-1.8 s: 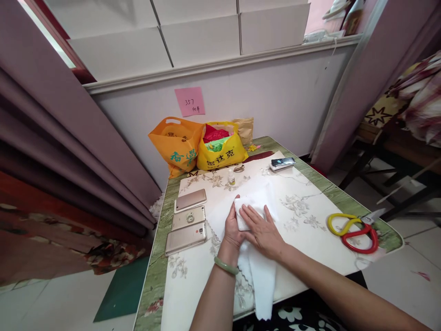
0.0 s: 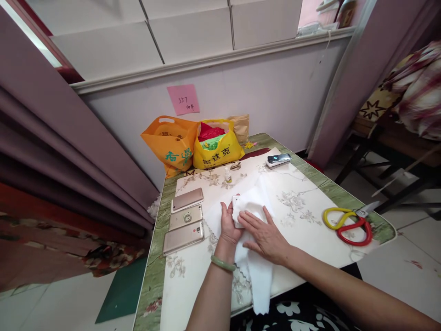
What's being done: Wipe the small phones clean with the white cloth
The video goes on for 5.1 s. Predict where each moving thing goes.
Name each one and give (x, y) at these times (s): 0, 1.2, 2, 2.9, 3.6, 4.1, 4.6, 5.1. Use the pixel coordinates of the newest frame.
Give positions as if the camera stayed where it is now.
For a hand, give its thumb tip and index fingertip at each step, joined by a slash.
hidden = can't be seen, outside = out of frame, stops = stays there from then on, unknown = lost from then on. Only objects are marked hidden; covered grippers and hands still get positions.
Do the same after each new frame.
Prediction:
white cloth: (256, 250) (257, 244) (256, 244) (256, 251) (256, 250) (256, 247) (255, 246) (254, 239)
left hand: (225, 201)/(238, 198) (226, 201)/(238, 197) (224, 201)/(239, 194) (222, 205)/(236, 203) (220, 204)/(237, 202) (219, 205)/(238, 201) (236, 204)/(241, 197) (229, 202)/(237, 195)
right hand: (243, 244)/(238, 218) (247, 200)/(240, 195) (229, 211)/(229, 192) (233, 238)/(226, 215) (231, 229)/(227, 210) (233, 250)/(231, 221) (236, 207)/(239, 191) (236, 249)/(241, 219)

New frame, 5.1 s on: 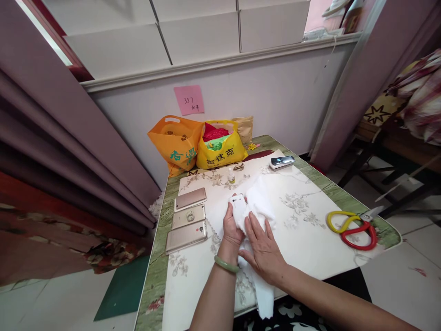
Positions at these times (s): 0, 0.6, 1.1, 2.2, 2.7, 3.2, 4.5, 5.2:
small white phone: (240, 210) (242, 213) (239, 211) (241, 217) (245, 214) (246, 214) hidden (256, 198)
white cloth: (258, 239) (259, 247) (259, 250) (258, 251) (265, 236) (279, 239) (262, 250) (267, 235)
left hand: (232, 202)/(240, 196) (226, 202)/(242, 197) (220, 205)/(238, 200) (226, 203)/(241, 202) (229, 203)/(243, 198) (231, 202)/(243, 199) (232, 207)/(238, 205) (260, 200)/(259, 210)
right hand: (239, 249)/(245, 219) (235, 218)/(235, 199) (243, 256)/(238, 223) (234, 226)/(232, 205) (285, 198)/(284, 200) (311, 191)/(308, 192) (237, 230)/(226, 215) (261, 190)/(253, 195)

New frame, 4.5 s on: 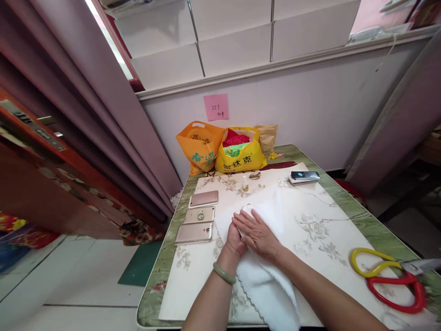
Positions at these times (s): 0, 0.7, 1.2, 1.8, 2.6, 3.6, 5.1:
small white phone: hidden (265, 211) (269, 208) (265, 205) (257, 199) (255, 212) (269, 219)
white cloth: (262, 267) (270, 253) (270, 248) (271, 247) (271, 246) (264, 253) (268, 254)
left hand: (240, 214)/(247, 214) (268, 214)/(266, 224) (267, 200)/(269, 210) (261, 198)/(262, 208) (252, 195)/(254, 204) (261, 213)/(256, 219) (272, 223)/(265, 226)
right hand: (240, 239)/(232, 221) (271, 204)/(264, 207) (278, 201)/(273, 209) (273, 205)/(268, 213) (271, 205)/(269, 214) (268, 209)/(269, 218) (278, 202)/(274, 211)

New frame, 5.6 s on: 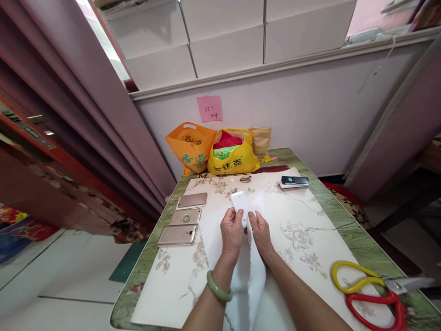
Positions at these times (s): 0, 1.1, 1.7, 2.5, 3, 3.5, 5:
small white phone: (240, 208) (239, 220) (246, 212) (239, 210) (231, 217) (238, 224) (231, 221)
left hand: (242, 211)/(242, 216) (243, 222)/(241, 225) (244, 214)/(246, 219) (240, 213)/(240, 214) (228, 215)/(229, 215) (232, 220)/(234, 230) (224, 220)/(233, 223)
right hand: (250, 214)/(249, 221) (250, 215)/(251, 222) (254, 212)/(251, 218) (247, 217)/(248, 227) (258, 213)/(252, 221) (270, 212)/(261, 209) (243, 220)/(244, 222)

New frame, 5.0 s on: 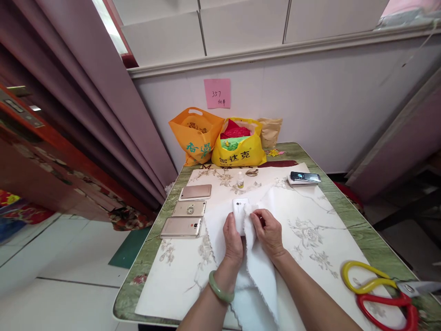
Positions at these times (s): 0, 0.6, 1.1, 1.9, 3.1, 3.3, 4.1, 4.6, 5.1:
small white phone: (240, 215) (246, 217) (248, 219) (248, 218) (250, 221) (251, 221) (247, 219) (247, 213) (243, 215)
left hand: (233, 215)/(242, 217) (239, 214)/(246, 218) (243, 216)/(247, 224) (246, 219)/(249, 222) (248, 220)/(250, 224) (248, 221)/(251, 223) (237, 215)/(243, 216) (235, 215)/(248, 223) (230, 215)/(239, 216)
right hand: (253, 215)/(253, 217) (253, 213)/(254, 215) (255, 211)/(254, 215) (255, 213)/(256, 212) (258, 211)/(257, 215) (257, 211)/(258, 215) (269, 208)/(269, 205) (246, 222)/(245, 220) (242, 228)/(242, 227)

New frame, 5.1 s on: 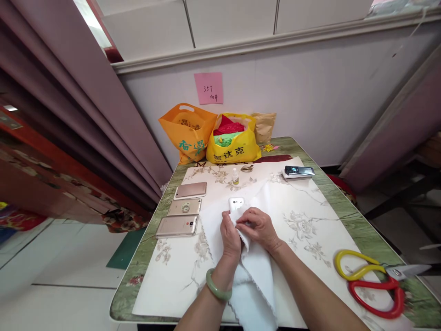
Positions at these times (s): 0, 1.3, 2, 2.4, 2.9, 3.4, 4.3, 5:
small white phone: (238, 211) (235, 211) (241, 213) (234, 210) (247, 218) (247, 220) (231, 207) (242, 211)
left hand: (224, 213)/(234, 213) (222, 212)/(233, 213) (235, 212)/(240, 215) (226, 211)/(234, 213) (246, 215)/(249, 217) (247, 217)/(248, 213) (229, 209)/(232, 215) (225, 210)/(246, 216)
right hand: (237, 225)/(237, 224) (237, 225)/(236, 224) (248, 209)/(247, 206) (240, 218)/(245, 221) (252, 205)/(253, 209) (250, 207)/(250, 211) (247, 208)/(246, 215) (258, 201)/(258, 210)

